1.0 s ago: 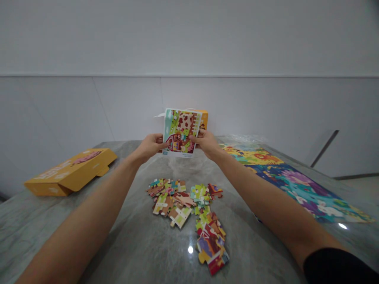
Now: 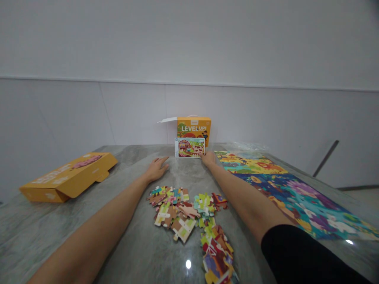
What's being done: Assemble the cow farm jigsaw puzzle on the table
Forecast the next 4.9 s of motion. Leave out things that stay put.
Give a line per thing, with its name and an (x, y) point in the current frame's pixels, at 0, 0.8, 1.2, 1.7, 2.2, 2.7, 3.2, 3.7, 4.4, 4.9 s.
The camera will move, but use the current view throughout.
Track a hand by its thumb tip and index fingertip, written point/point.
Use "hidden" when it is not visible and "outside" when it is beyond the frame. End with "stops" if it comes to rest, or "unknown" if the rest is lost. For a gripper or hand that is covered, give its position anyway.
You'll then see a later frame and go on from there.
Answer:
left hand: (167, 165)/(169, 157) (170, 164)/(173, 159) (185, 228)/(186, 197) (183, 214)/(184, 190) (180, 232)/(184, 194) (179, 225)/(182, 195) (180, 220)/(179, 194) (173, 196)/(172, 190) (168, 192)/(170, 188) (176, 216)/(178, 195)
right hand: (199, 153)/(202, 154) (198, 161)/(200, 160) (198, 215)/(196, 194) (195, 199)/(193, 186) (188, 223)/(180, 206) (194, 199)/(187, 195) (189, 222)/(185, 198) (187, 231)/(182, 209) (189, 224)/(188, 211) (188, 217)/(186, 202)

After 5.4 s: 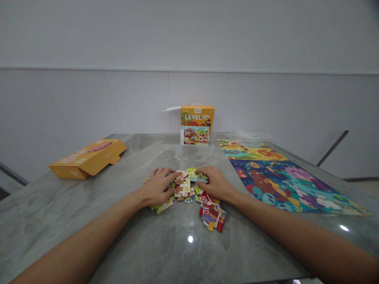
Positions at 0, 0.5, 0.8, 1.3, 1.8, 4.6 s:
left hand: (176, 188)/(184, 175) (183, 202)/(189, 181) (180, 201)/(184, 182) (176, 171)/(177, 164) (186, 199)/(187, 178) (161, 160)/(160, 158)
right hand: (198, 182)/(195, 174) (196, 182)/(195, 177) (198, 181)/(198, 177) (193, 193)/(191, 177) (205, 202)/(203, 189) (202, 179)/(198, 174)

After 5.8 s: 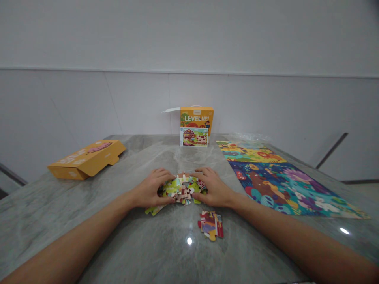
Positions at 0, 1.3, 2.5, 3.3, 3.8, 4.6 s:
left hand: (175, 200)/(178, 182) (176, 200)/(178, 179) (161, 206)/(164, 188) (164, 195)/(167, 179) (164, 182)/(170, 177) (166, 184)/(167, 171)
right hand: (193, 196)/(188, 175) (190, 198)/(186, 178) (186, 198)/(183, 184) (186, 199)/(183, 181) (189, 196)/(184, 182) (189, 186)/(187, 173)

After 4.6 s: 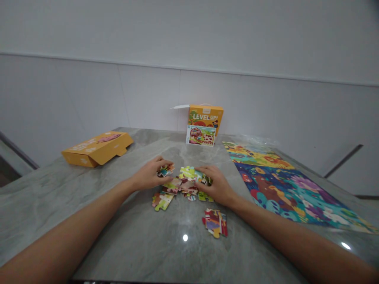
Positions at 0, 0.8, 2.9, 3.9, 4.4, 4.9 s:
left hand: (173, 178)/(174, 167) (177, 198)/(178, 189) (182, 203)/(184, 184) (165, 182)/(166, 171) (166, 195)/(167, 176) (162, 201)/(168, 177)
right hand: (196, 183)/(194, 170) (191, 201)/(189, 186) (207, 172)/(205, 173) (192, 170)/(187, 165) unknown

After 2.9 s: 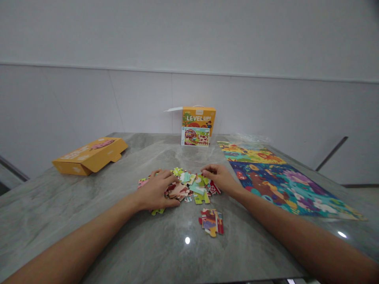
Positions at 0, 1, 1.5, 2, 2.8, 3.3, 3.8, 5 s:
pile of loose jigsaw pieces: (186, 188) (181, 188) (183, 185) (184, 187) (175, 191) (171, 194) (169, 195) (176, 191)
left hand: (178, 205)/(179, 186) (160, 185)/(162, 175) (162, 198)/(163, 179) (157, 205)/(163, 180) (149, 207)/(152, 182) (148, 197)/(152, 187) (152, 205)/(154, 187) (160, 189)/(158, 168)
right hand: (202, 172)/(200, 174) (187, 172)/(182, 167) unknown

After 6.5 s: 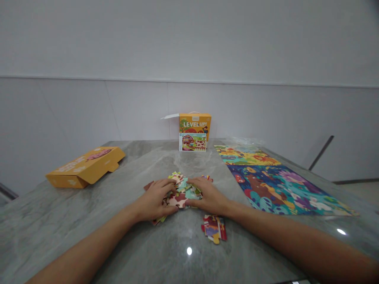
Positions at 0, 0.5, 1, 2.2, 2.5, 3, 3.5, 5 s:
pile of loose jigsaw pieces: (181, 196) (181, 196) (181, 196) (166, 199) (170, 201) (179, 202) (184, 203) (184, 206)
left hand: (177, 208)/(178, 194) (169, 197)/(168, 185) (175, 208)/(178, 189) (158, 215)/(169, 181) (154, 198)/(166, 186) (167, 201)/(174, 181) (177, 209)/(184, 191) (169, 196)/(172, 181)
right hand: (185, 203)/(185, 183) (188, 199)/(185, 186) (189, 204)/(185, 186) (167, 210)/(166, 197) (178, 200)/(173, 188) (184, 190)/(181, 177) (199, 207)/(193, 191) (193, 183)/(196, 191)

